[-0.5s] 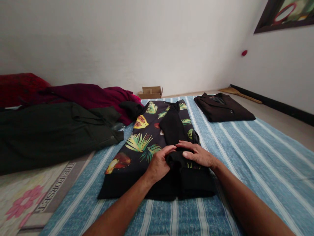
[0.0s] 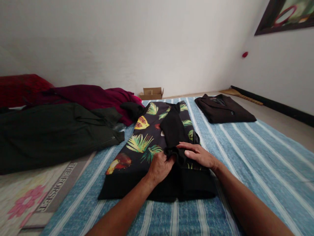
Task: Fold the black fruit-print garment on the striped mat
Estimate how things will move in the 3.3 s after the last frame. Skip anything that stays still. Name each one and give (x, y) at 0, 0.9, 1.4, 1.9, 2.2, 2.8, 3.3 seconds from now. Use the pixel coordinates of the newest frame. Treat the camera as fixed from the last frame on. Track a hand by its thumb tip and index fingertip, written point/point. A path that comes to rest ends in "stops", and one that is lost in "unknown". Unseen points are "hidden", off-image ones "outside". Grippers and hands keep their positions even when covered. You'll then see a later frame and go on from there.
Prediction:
left hand: (174, 156)/(175, 161) (176, 162)/(176, 160) (176, 166)/(180, 163) (176, 166)/(182, 166) (176, 167)/(182, 166) (176, 167)/(182, 163) (176, 168)/(179, 169)
right hand: (184, 154)/(177, 147) (190, 162)/(181, 154) (191, 165)/(182, 157) (190, 166)/(183, 160) (190, 167)/(182, 160) (189, 175)/(185, 170) (190, 170)/(184, 177)

